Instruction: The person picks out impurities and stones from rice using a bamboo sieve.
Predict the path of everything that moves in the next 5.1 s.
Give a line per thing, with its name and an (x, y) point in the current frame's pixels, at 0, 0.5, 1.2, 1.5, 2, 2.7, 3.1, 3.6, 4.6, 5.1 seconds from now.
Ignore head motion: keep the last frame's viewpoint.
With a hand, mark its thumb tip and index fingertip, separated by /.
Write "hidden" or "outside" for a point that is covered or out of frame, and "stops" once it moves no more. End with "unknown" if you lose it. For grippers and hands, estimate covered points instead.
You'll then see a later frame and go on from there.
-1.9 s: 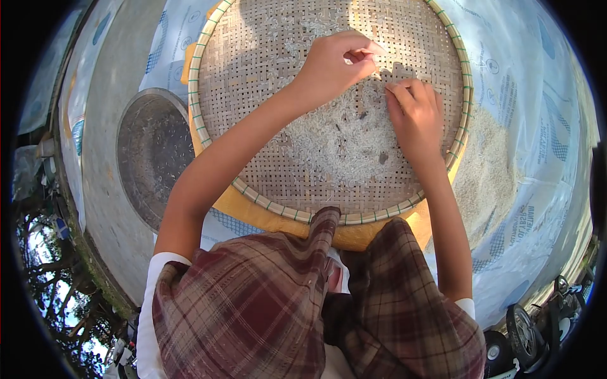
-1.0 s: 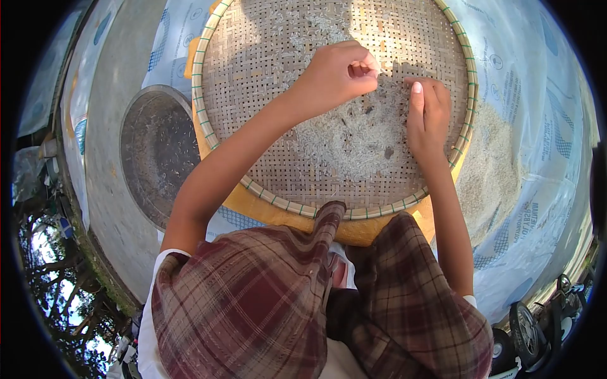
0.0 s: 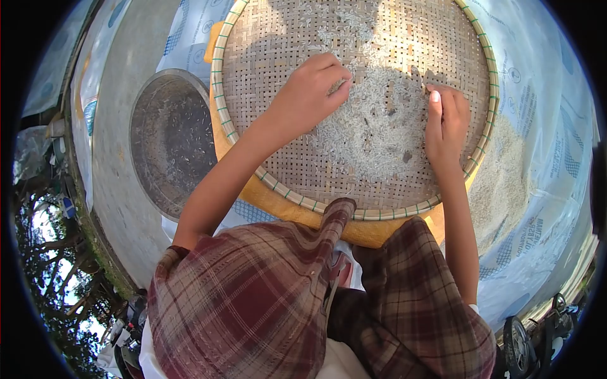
pile of white rice grains: (366, 128) (366, 128) (366, 128) (366, 128) (358, 125) (363, 129) (354, 132) stops
left hand: (347, 87)/(348, 78) (298, 67)/(294, 65) (195, 95)/(194, 93) (175, 112)/(162, 107) (333, 110)/(340, 83) (358, 103)/(365, 73) (351, 82)/(358, 77) (352, 82)/(358, 76) (357, 86)/(361, 81) (363, 85)/(363, 78)
right hand: (430, 94)/(431, 92) (428, 95)/(429, 90) (400, 114)/(409, 93) (405, 132)/(414, 107) unknown

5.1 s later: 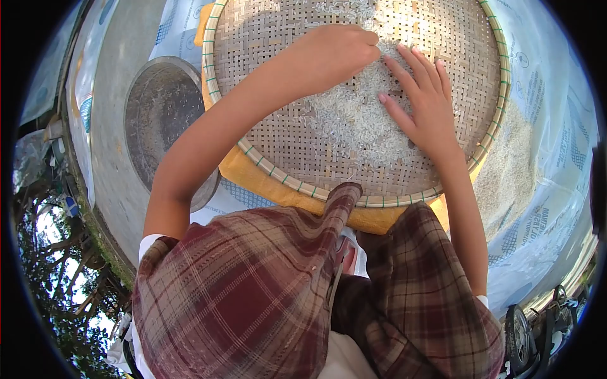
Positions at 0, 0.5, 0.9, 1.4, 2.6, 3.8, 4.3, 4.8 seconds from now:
left hand: (366, 62)/(365, 55) (330, 58)/(327, 52) (304, 57)/(303, 51) (347, 120)/(355, 112) (356, 117)/(362, 109) (147, 88)/(141, 81) unknown
right hand: (385, 94)/(387, 62) (384, 98)/(387, 63) (383, 96)/(392, 68) (375, 111)/(392, 66) (433, 88)/(441, 65) (405, 113)/(406, 95) (406, 110)/(421, 90) (404, 110)/(421, 91)

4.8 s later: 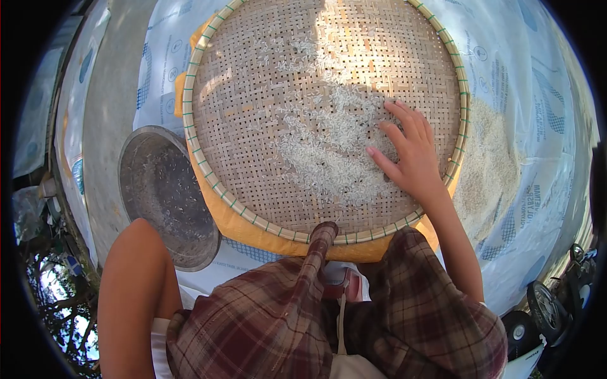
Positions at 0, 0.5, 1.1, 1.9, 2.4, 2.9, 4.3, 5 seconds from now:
pile of white rice grains: (334, 150) (334, 150) (334, 150) (334, 150) (334, 150) (334, 150) (334, 150) (348, 149)
right hand: (372, 149)/(385, 127) (372, 151)/(384, 127) (369, 151)/(377, 113) unknown

